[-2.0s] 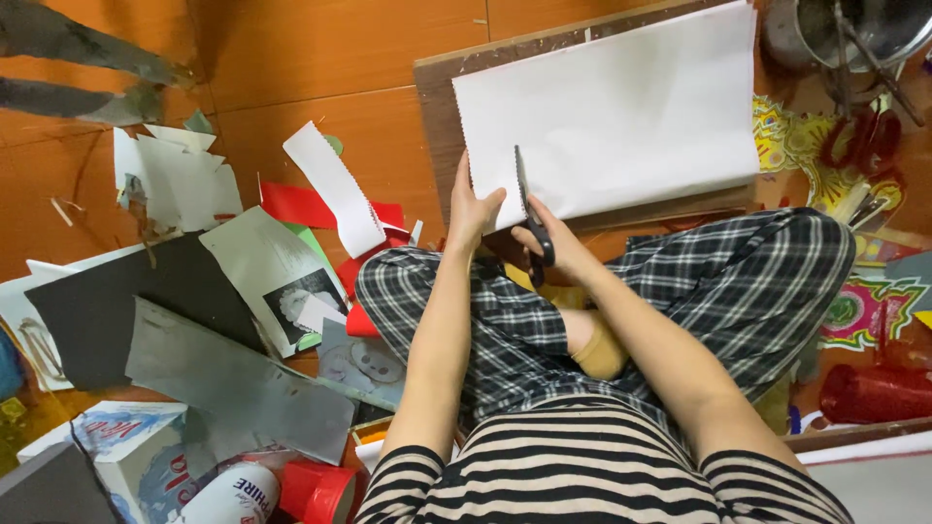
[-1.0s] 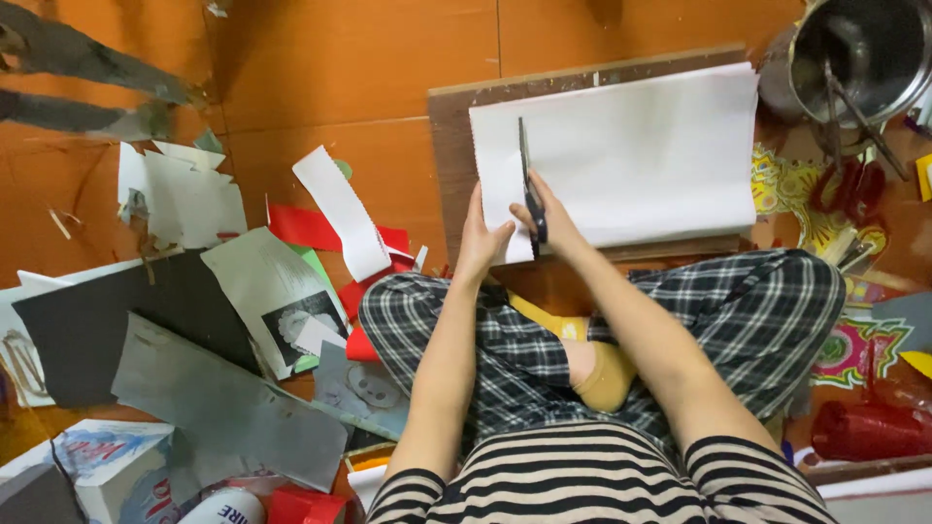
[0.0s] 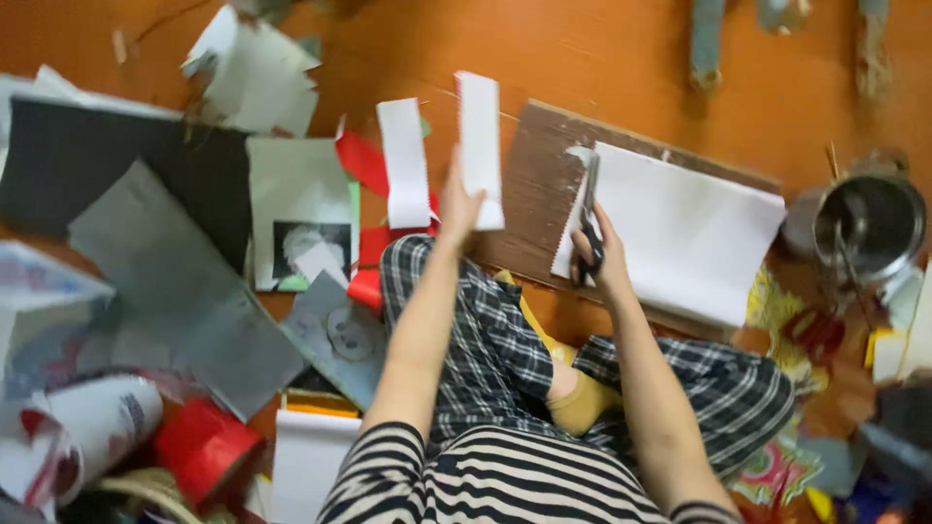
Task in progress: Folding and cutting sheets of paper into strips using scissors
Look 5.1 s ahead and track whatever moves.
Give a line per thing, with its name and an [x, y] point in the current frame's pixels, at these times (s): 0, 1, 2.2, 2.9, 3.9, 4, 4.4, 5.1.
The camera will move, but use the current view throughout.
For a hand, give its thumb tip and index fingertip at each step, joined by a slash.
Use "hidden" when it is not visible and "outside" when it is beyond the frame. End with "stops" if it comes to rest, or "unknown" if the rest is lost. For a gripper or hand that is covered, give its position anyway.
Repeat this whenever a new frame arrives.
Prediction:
black-handled pinking scissors: [588, 221] [594, 308] [558, 315] [560, 314] [563, 272] [565, 270] [576, 249] [581, 228]
folded stack of white paper: [673, 236] [673, 236] [665, 220] [659, 231] [641, 251] [641, 250] [641, 257] [645, 258]
white zigzag-edged paper strip: [479, 150] [343, 175] stops
left hand: [486, 189]/[456, 145] [544, 244]/[534, 232] [556, 259]/[535, 216] [559, 245]/[538, 196] [552, 239]/[537, 193] [551, 237]/[533, 193] [556, 244]/[543, 199] [557, 240]/[547, 194]
right hand: [573, 233]/[594, 201] [580, 306]/[598, 287] [544, 314]/[562, 290] [541, 312]/[563, 284] [544, 277]/[567, 253] [539, 276]/[566, 249] [549, 249]/[574, 226] [563, 227]/[586, 207]

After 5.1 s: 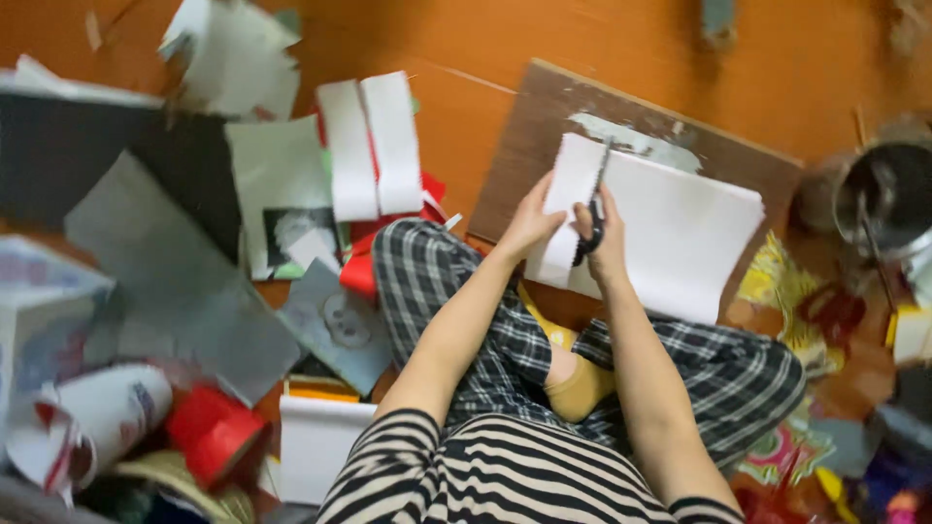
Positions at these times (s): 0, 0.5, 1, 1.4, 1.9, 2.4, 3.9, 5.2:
black-handled pinking scissors: [594, 205] [618, 269] [621, 289] [616, 275] [617, 276] [657, 258] [547, 303] [549, 281]
folded stack of white paper: [663, 236] [631, 237] [631, 237] [631, 237] [630, 245] [595, 188] [605, 199] [612, 228]
white zigzag-edged paper strip: [564, 211] [324, 124] [307, 173] stops
left hand: [569, 217]/[558, 169] [353, 131]/[326, 83] [499, 199]/[498, 186] [560, 250]/[542, 229] [563, 279]/[552, 254] [521, 213]/[507, 175] [546, 248]/[514, 195] [545, 239]/[525, 192]
right hand: [575, 204]/[600, 182] [602, 276]/[629, 251] [585, 285]/[621, 273] [589, 279]/[619, 271] [593, 283]/[618, 277] [617, 264]/[656, 254] [532, 307]/[549, 273] [520, 283]/[551, 256]

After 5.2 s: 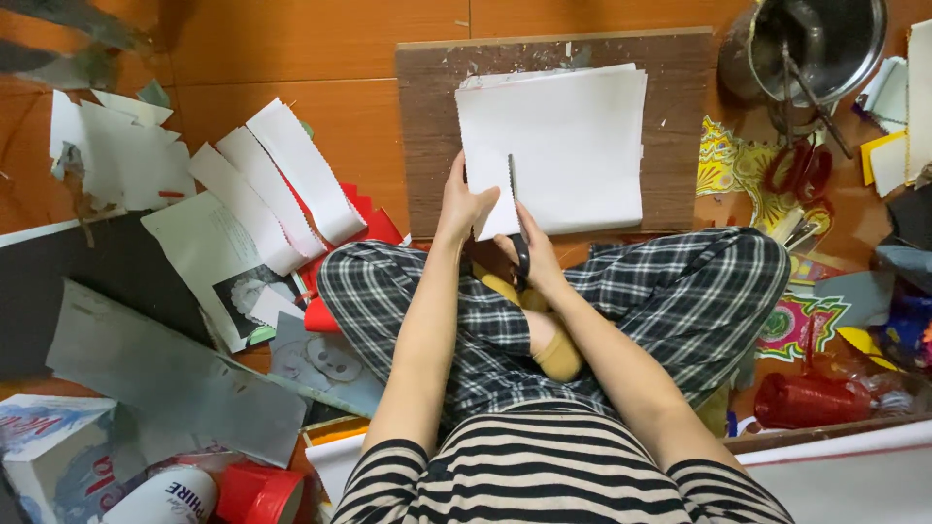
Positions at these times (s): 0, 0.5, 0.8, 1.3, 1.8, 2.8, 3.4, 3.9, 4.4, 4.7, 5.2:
black-handled pinking scissors: [517, 227] [514, 214] [515, 206] [513, 191] [512, 175] [493, 162] [548, 182] [553, 183] [547, 191] [530, 201] [525, 264]
folded stack of white paper: [553, 150] [552, 170] [552, 180] [556, 177] [573, 181] [539, 183] [539, 183] [538, 193] [531, 185] [490, 148] [489, 151]
white zigzag-edged paper strip: hidden hidden hidden hidden [479, 188] [206, 236] stops
left hand: [499, 187]/[464, 149] [499, 191]/[466, 146] [500, 200]/[471, 153] [501, 200]/[473, 157] [505, 200]/[479, 156] [405, 182]/[399, 164] [495, 215]/[483, 204] [496, 214]/[477, 200] [498, 226]/[477, 186] [474, 203]/[431, 159] [483, 213]/[434, 166]
right hand: [488, 239]/[511, 202] [488, 226]/[510, 190] [498, 211]/[515, 182] [486, 197]/[507, 161] [486, 188]/[512, 148] [479, 169]/[496, 136] [530, 193]/[556, 159] [535, 197]/[557, 163] [534, 200]/[552, 167] [516, 220]/[532, 180] [513, 294]/[522, 240]

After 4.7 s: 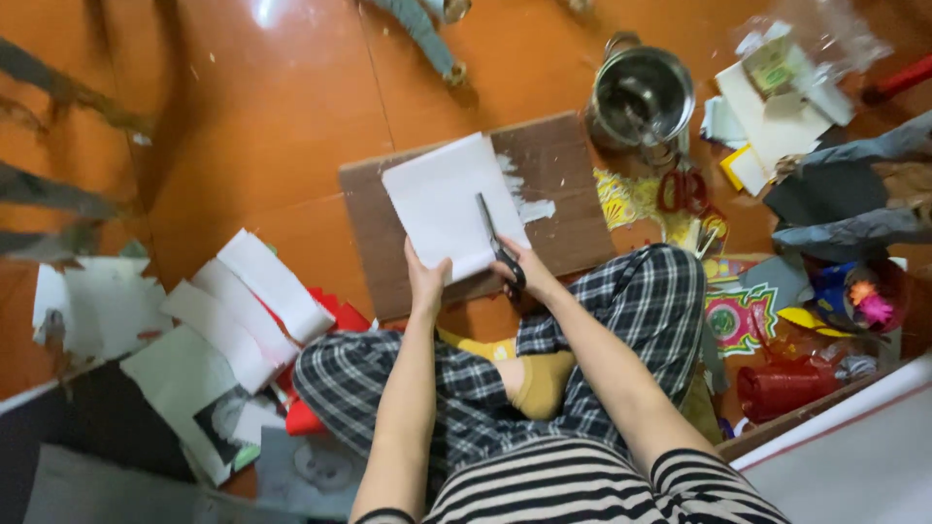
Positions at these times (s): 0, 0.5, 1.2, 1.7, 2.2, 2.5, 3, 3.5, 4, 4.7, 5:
black-handled pinking scissors: [498, 247] [507, 295] [491, 309] [481, 288] [480, 278] [476, 286] [472, 268] [470, 248] [469, 231] stops
folded stack of white paper: [454, 207] [455, 208] [460, 204] [469, 210] [474, 220] [471, 224] [478, 233] [480, 232] [501, 225] [492, 230] [492, 230]
white zigzag-edged paper strip: hidden hidden hidden hidden hidden hidden hidden hidden [429, 240] [202, 322] [214, 350]
left hand: [452, 260]/[408, 234] [462, 266]/[412, 238] [467, 264]/[418, 242] [469, 267]/[426, 240] [460, 265]/[424, 234] [450, 261]/[413, 231] [458, 266]/[421, 232] [460, 266]/[423, 233] [466, 262]/[429, 231] [266, 312]/[205, 312] [254, 345]/[205, 341]
right hand: [491, 264]/[496, 231] [503, 323]/[499, 277] [478, 327]/[481, 288] [468, 303]/[477, 274] [467, 292]/[476, 266] [461, 297]/[470, 264] [451, 279]/[463, 247] [445, 260]/[461, 227] [447, 244]/[464, 209] [456, 237]/[464, 210] [455, 237]/[465, 213]

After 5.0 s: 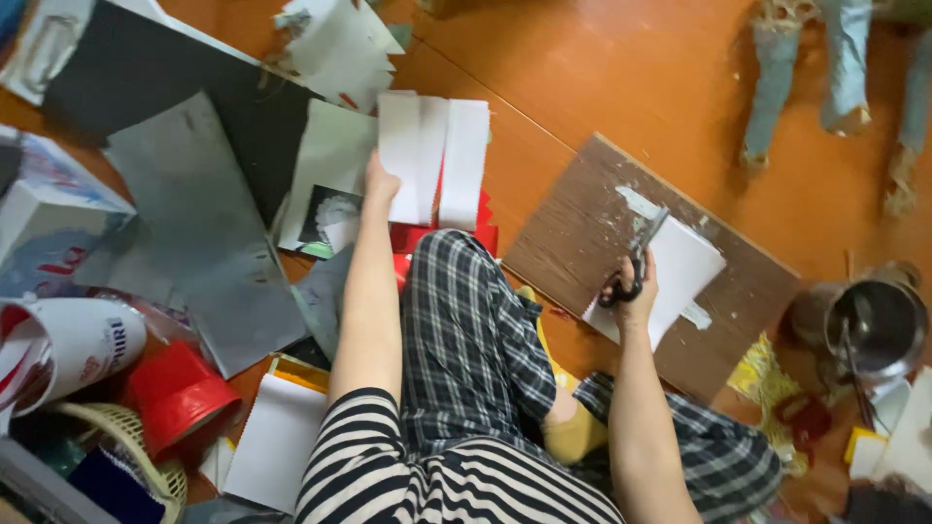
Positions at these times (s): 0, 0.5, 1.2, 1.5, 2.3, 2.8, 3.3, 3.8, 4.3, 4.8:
black-handled pinking scissors: [638, 258] [714, 290] [732, 321] [728, 320] [683, 360] [679, 329] [664, 337] [661, 333] [666, 329] [686, 326]
folded stack of white paper: [663, 279] [663, 279] [644, 269] [648, 271] [639, 224] [645, 230] [635, 235] [626, 256] [625, 269] [621, 279]
left hand: [402, 173]/[376, 136] [578, 285]/[586, 273] [595, 311]/[582, 281] [615, 325]/[603, 278] [602, 273]/[586, 234] [613, 286]/[596, 244] [600, 283]/[588, 247] [606, 274]/[596, 235] [600, 284]/[598, 239] [601, 294]/[600, 243]
right hand: [628, 255]/[650, 245] [628, 278]/[665, 262] [635, 298]/[666, 297] [634, 299]/[663, 297] [594, 363]/[611, 329] [582, 329]/[605, 301] [577, 328]/[603, 306] [575, 331]/[602, 310] [580, 317]/[606, 298] [589, 302]/[614, 287]

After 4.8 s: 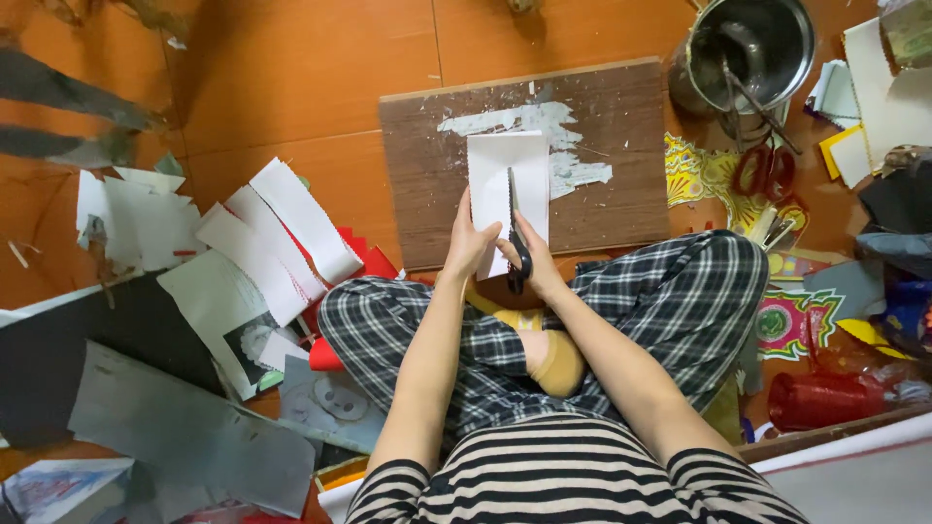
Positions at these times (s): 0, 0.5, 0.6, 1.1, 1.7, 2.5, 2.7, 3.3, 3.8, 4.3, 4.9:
black-handled pinking scissors: [515, 233] [527, 210] [529, 212] [523, 210] [653, 181] [696, 183] stops
folded stack of white paper: [508, 201] [514, 207] [513, 206] [529, 202] [509, 209] [517, 211] [519, 203] [529, 202] [592, 257] [823, 364] [704, 398]
white zigzag-edged paper strip: hidden hidden hidden [489, 208] [413, 189] [246, 275] [243, 262] stops
left hand: [503, 227]/[471, 185] [510, 232]/[478, 183] [509, 231]/[478, 182] [506, 231]/[474, 184] [433, 203]/[388, 164] [263, 293]/[227, 275] [284, 251]/[245, 244] [350, 223]/[327, 192] [533, 269]/[530, 253] [528, 302]/[527, 296] [544, 310]/[556, 293]
right hand: [495, 244]/[512, 211] [494, 220]/[516, 186] [495, 221]/[513, 187] [486, 210]/[510, 171] [616, 192]/[640, 167] [534, 161]/[526, 133] [527, 146]/[521, 143] [553, 217]/[542, 198] [682, 288]/[695, 286] outside outside

